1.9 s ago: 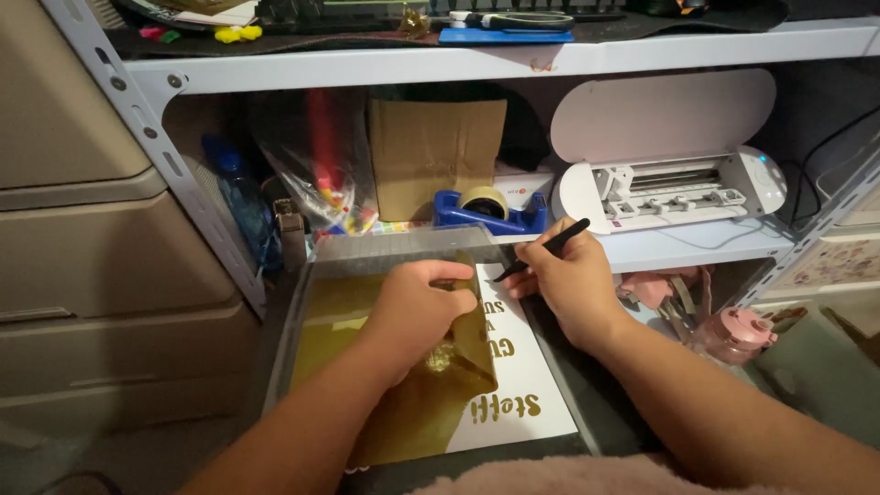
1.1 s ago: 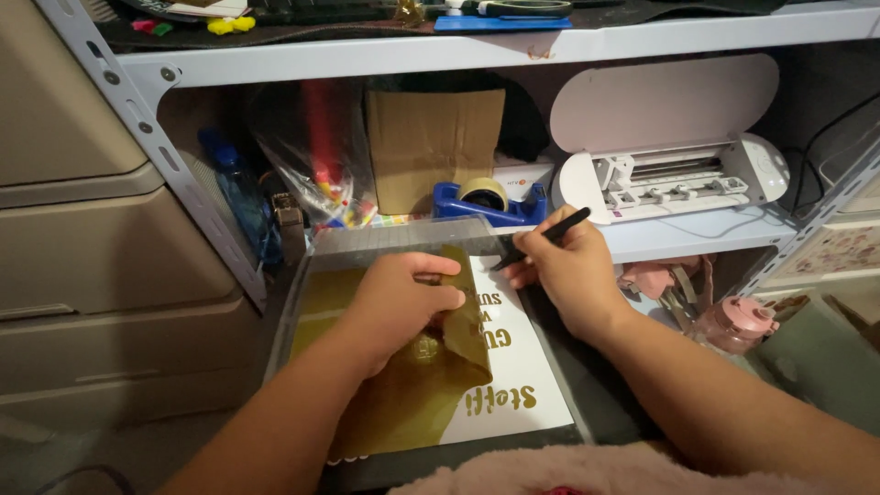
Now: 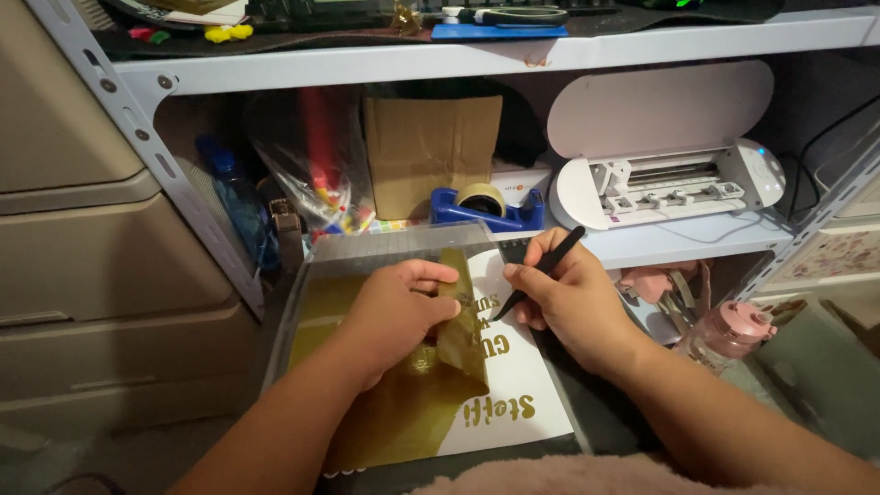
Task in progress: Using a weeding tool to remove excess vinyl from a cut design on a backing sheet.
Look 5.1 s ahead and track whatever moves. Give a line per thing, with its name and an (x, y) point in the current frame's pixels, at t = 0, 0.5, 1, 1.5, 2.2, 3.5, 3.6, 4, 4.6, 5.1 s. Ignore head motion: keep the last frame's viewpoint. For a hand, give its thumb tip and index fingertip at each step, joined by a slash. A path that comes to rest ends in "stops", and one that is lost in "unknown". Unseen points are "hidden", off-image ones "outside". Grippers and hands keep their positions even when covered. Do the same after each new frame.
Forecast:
black weeding tweezers: (540, 271) (542, 271) (553, 278) stops
right hand: (509, 269)/(524, 266) (511, 270)/(526, 267) (525, 291)/(529, 278) (523, 295)/(528, 281) (519, 300)/(525, 285) (520, 302)/(528, 293) (519, 303)/(527, 294) stops

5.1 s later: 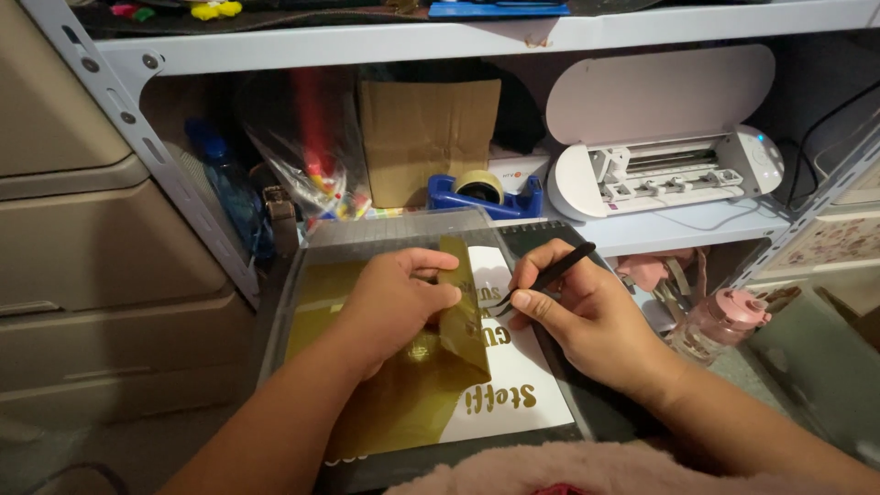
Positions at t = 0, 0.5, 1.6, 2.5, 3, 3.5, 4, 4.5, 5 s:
left hand: (451, 298)/(452, 266) (452, 300)/(450, 268) (458, 299)/(456, 267) (466, 306)/(451, 268) stops

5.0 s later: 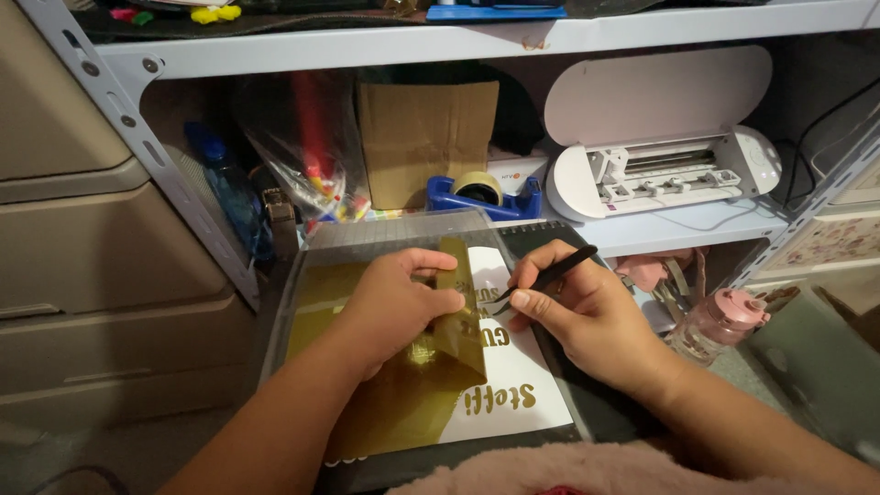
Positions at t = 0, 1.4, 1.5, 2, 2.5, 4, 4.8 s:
black weeding tweezers: (545, 275) (544, 253) (543, 248) (541, 256) stops
right hand: (509, 296)/(517, 287) (518, 265)/(525, 251) (519, 258)/(527, 247) (516, 264)/(524, 254) stops

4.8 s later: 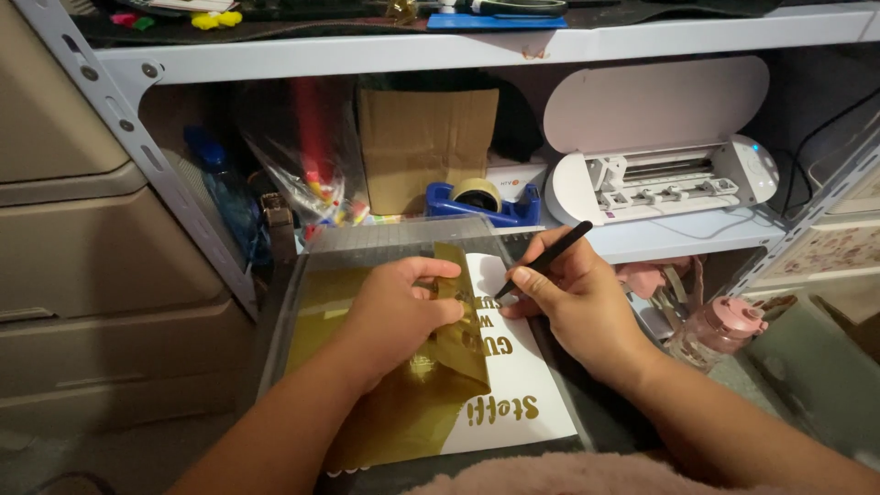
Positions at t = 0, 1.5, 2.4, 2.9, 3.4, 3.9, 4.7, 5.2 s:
black weeding tweezers: (542, 260) (532, 248) (528, 243) stops
right hand: (516, 268)/(524, 259) (514, 255)/(516, 248) (513, 249)/(510, 246) stops

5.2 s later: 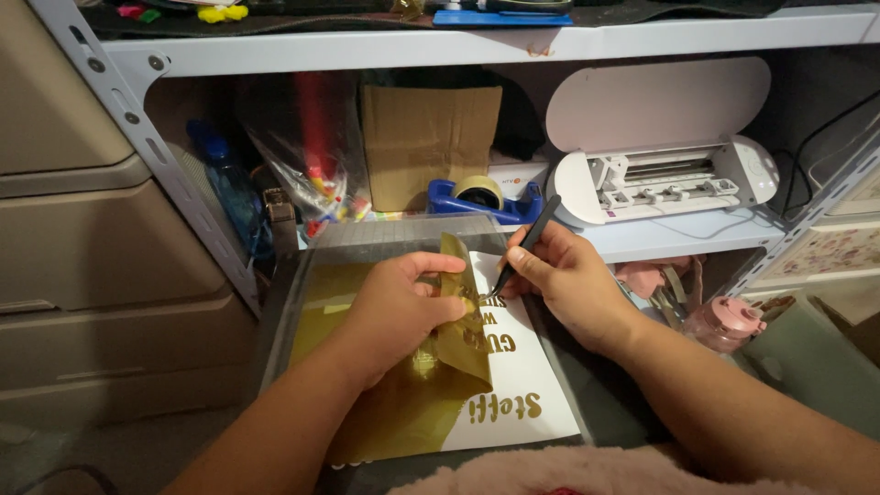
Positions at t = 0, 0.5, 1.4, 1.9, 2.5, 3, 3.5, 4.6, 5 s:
black weeding tweezers: (527, 243) (531, 242) (524, 241) (524, 240) (530, 243) (539, 253) (542, 257) (536, 261) (536, 262)
right hand: (510, 249)/(506, 247) (512, 246)/(508, 244) (505, 248)/(501, 246) (506, 246)/(501, 245) (511, 247)/(508, 244) (520, 261)/(518, 259) (522, 260)/(524, 258) (518, 268)/(520, 263) (515, 270)/(517, 266)

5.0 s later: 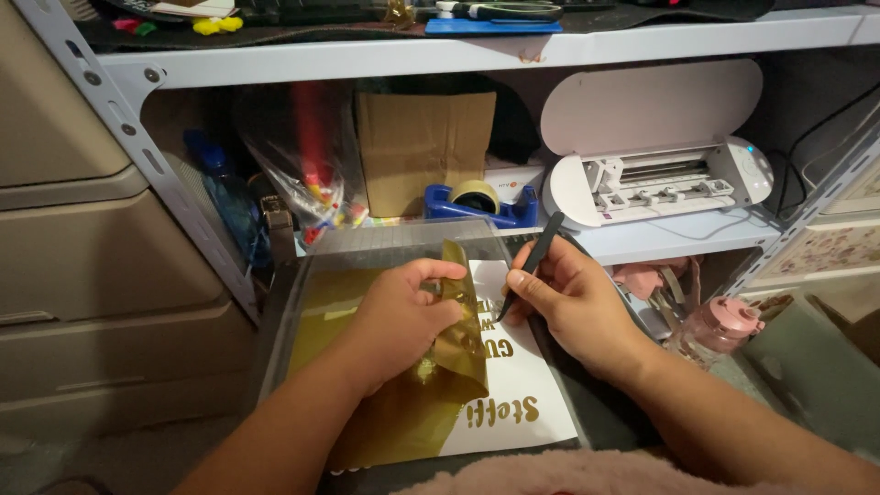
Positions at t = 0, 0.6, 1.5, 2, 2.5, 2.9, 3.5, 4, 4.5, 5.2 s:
black weeding tweezers: (531, 264) (530, 264) (531, 265) (535, 263) (535, 280) stops
left hand: (460, 319)/(470, 280) (460, 318)/(470, 280) (459, 316)/(466, 281) (465, 313)/(463, 282) (462, 337)/(462, 275) (464, 338)/(468, 276) (467, 333)/(462, 274) (463, 339)/(466, 276) (473, 338)/(472, 280) (480, 341)/(472, 281)
right hand: (511, 272)/(513, 269) (509, 274)/(510, 268) (509, 272)/(511, 269) (515, 269)/(516, 266) (515, 289)/(516, 285) (513, 291)/(514, 287) stops

